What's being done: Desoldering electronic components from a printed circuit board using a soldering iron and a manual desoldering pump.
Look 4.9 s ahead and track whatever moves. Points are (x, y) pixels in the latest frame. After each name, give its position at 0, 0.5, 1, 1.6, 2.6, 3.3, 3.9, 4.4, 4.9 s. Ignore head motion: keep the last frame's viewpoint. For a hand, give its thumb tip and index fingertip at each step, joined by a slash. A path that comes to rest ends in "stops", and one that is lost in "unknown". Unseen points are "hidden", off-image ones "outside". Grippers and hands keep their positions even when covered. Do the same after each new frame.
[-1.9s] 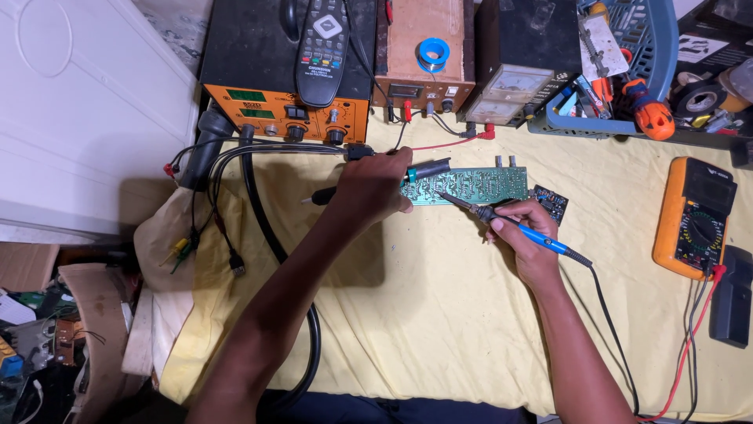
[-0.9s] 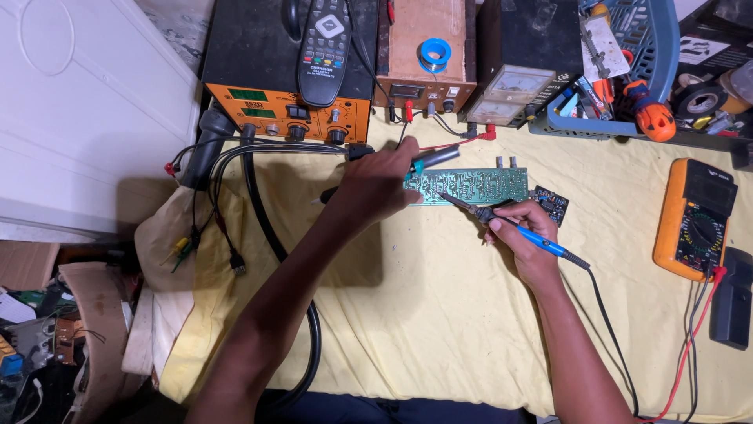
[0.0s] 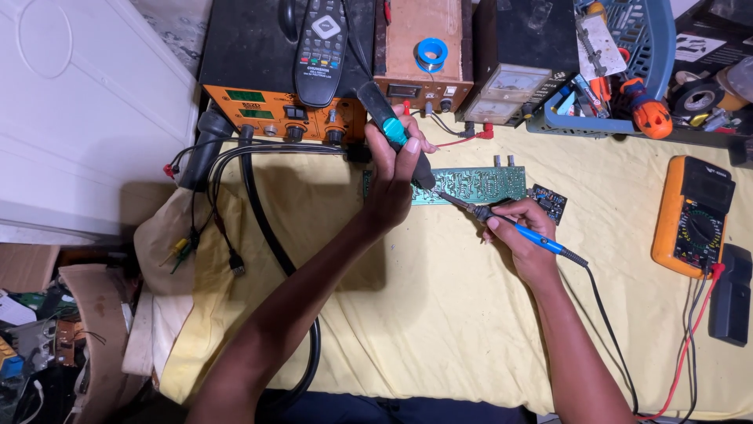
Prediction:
black and teal desoldering pump: (401, 143) (405, 143) (418, 161) (95, 100) (376, 181) (373, 180) (408, 152) (409, 124) (407, 140)
left hand: (411, 142)/(406, 111) (415, 146)/(408, 116) (434, 167)/(435, 150) (2, 99)/(109, 75) (408, 204)/(401, 173) (406, 207)/(400, 175) (422, 167)/(425, 135) (419, 128)/(421, 100) (413, 143)/(413, 110)
right hand: (491, 221)/(497, 213) (491, 221)/(497, 212) (491, 221)/(497, 212) (509, 214)/(516, 209) (496, 222)/(502, 214) (493, 222)/(499, 214) stops

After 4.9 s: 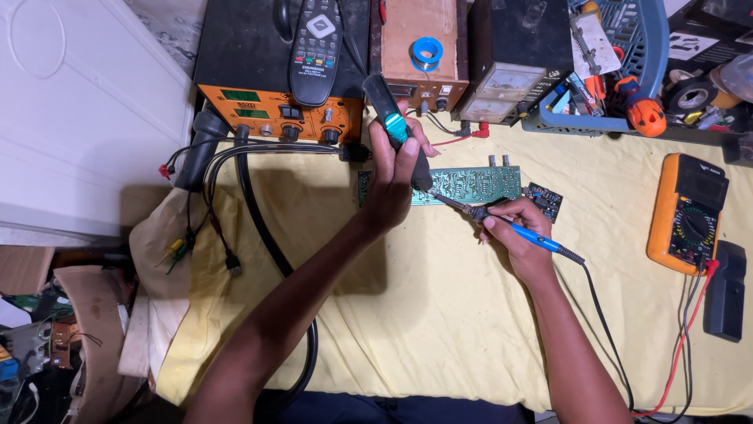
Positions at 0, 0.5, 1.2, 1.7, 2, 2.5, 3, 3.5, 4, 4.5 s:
black and teal desoldering pump: (402, 139) (404, 142) (321, 99) (328, 130) (331, 145) (377, 183) (374, 182) stops
left hand: (409, 142)/(409, 109) (412, 146)/(409, 112) (342, 121)/(344, 80) unknown
right hand: (487, 220)/(492, 212) (488, 220)/(493, 213) (509, 213)/(516, 210) (512, 214)/(517, 211) (504, 217)/(509, 213) (496, 221)/(499, 213) (492, 222)/(497, 214) (490, 221)/(496, 214) (484, 224)/(491, 213) (481, 220)/(488, 210)

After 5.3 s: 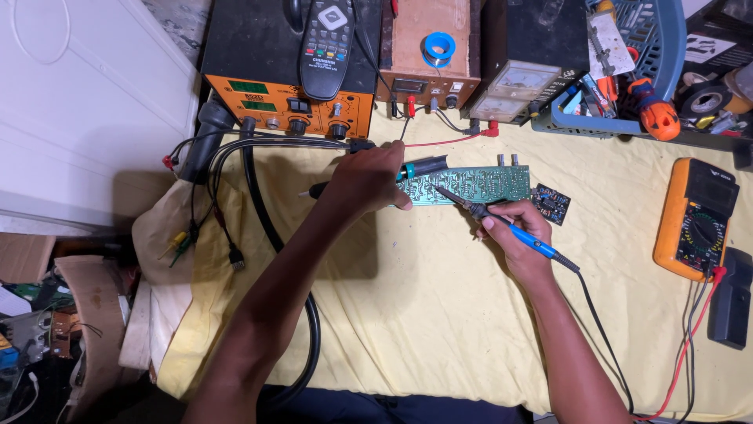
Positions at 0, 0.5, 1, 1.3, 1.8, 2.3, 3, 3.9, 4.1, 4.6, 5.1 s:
blue soldering iron: (507, 227) (507, 226) (506, 227) (506, 227) (504, 226) (505, 226) (507, 226) (527, 222) (527, 222) (519, 228) (517, 230)
black and teal desoldering pump: (378, 178) (377, 177) (416, 128) (410, 113) (395, 126) (398, 129) (426, 147) (59, 83) (375, 156) (379, 176) (379, 178)
left hand: (401, 205)/(397, 171) (401, 204)/(398, 169) (434, 137)/(426, 108) (426, 117)/(422, 86) (403, 123)/(404, 99) (407, 129)/(406, 105) (438, 153)/(439, 135) (102, 78)/(121, 80) (411, 177)/(392, 154) (400, 199)/(405, 166) (401, 199)/(402, 168)
right hand: (485, 221)/(492, 210) (485, 220)/(491, 209) (484, 220)/(490, 210) (484, 220)/(489, 209) (483, 220)/(489, 209) (483, 221)/(490, 209) (485, 220)/(491, 210) (513, 216)/(520, 213) (512, 216)/(518, 212) (502, 223)/(506, 216) (496, 225)/(502, 217)

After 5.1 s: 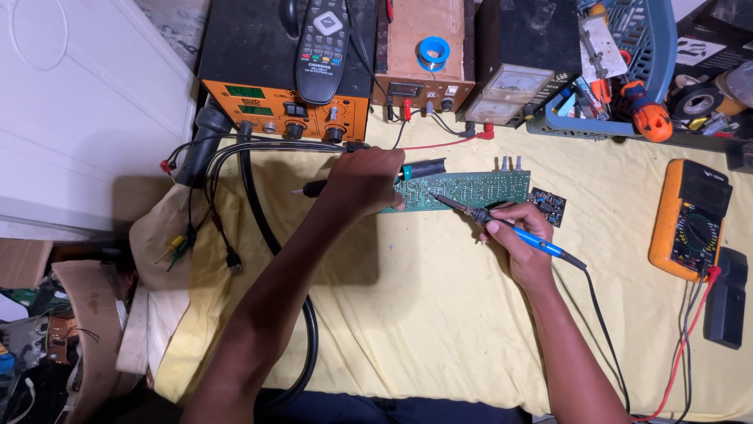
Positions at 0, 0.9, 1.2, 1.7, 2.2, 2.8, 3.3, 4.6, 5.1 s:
blue soldering iron: (511, 230) (506, 225) (506, 225) (506, 226) (504, 224) (504, 225) (504, 225) (509, 221) (518, 216)
black and teal desoldering pump: (373, 179) (372, 173) (381, 166) (407, 108) (402, 124) (404, 128) (390, 122) (411, 136) (31, 118)
left hand: (395, 200)/(396, 169) (394, 199)/(396, 167) (398, 191)/(404, 151) (415, 113)/(419, 90) (404, 126)/(414, 107) (406, 132)/(416, 115) (394, 126)/(403, 107) (416, 140)/(427, 122) outside/(68, 95)
right hand: (490, 225)/(495, 217) (485, 220)/(489, 210) (484, 221)/(488, 210) (484, 219)/(487, 212) (483, 220)/(487, 209) (483, 220)/(487, 209) (483, 220)/(487, 209) (495, 216)/(497, 204) (509, 213)/(511, 205)

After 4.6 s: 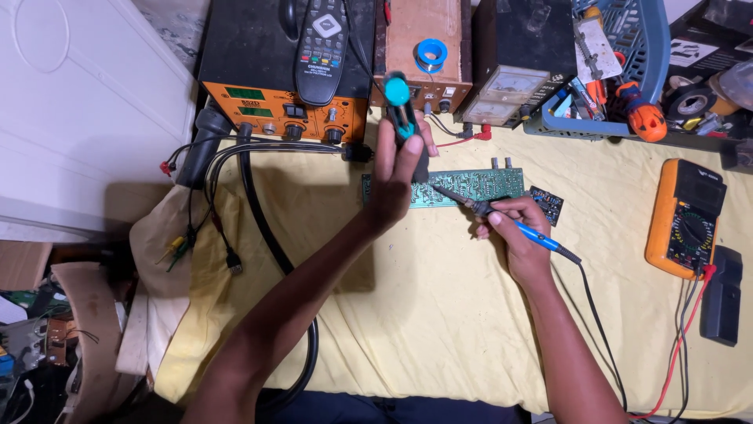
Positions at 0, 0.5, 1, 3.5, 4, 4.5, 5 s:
black and teal desoldering pump: (408, 137) (34, 121) (14, 121) (10, 121) (33, 138) (20, 110) (44, 103)
left hand: (414, 140)/(424, 122) outside/(70, 98) outside (29, 166)/(33, 157) outside/(14, 127) outside/(4, 128) outside/(24, 70)
right hand: (493, 215)/(495, 204) (506, 212)/(508, 205) stops

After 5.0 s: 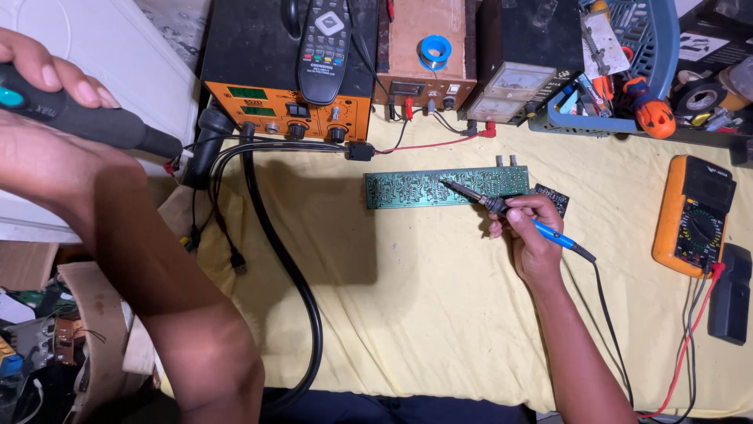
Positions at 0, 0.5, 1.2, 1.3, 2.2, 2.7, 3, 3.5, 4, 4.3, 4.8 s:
blue soldering iron: (519, 218) (520, 218) (520, 219) (519, 219) (516, 226) (511, 228) stops
black and teal desoldering pump: (41, 106) (28, 96) (135, 99) (133, 100) (369, 188) (368, 184) (369, 183) (392, 163) (422, 126) (416, 131) (413, 134)
left hand: outside/(20, 73) outside/(1, 68) outside/(108, 57) outside/(110, 65) (408, 204)/(404, 176) (407, 199)/(404, 168) (407, 200)/(404, 168) (404, 188)/(415, 144) (436, 130)/(431, 98) (428, 132)/(428, 98) (423, 136)/(420, 96)
right hand: (511, 213)/(512, 206) (512, 213)/(511, 208) (512, 215)/(511, 209) (511, 214)/(512, 209) (498, 219)/(501, 211) (487, 220)/(491, 211) stops

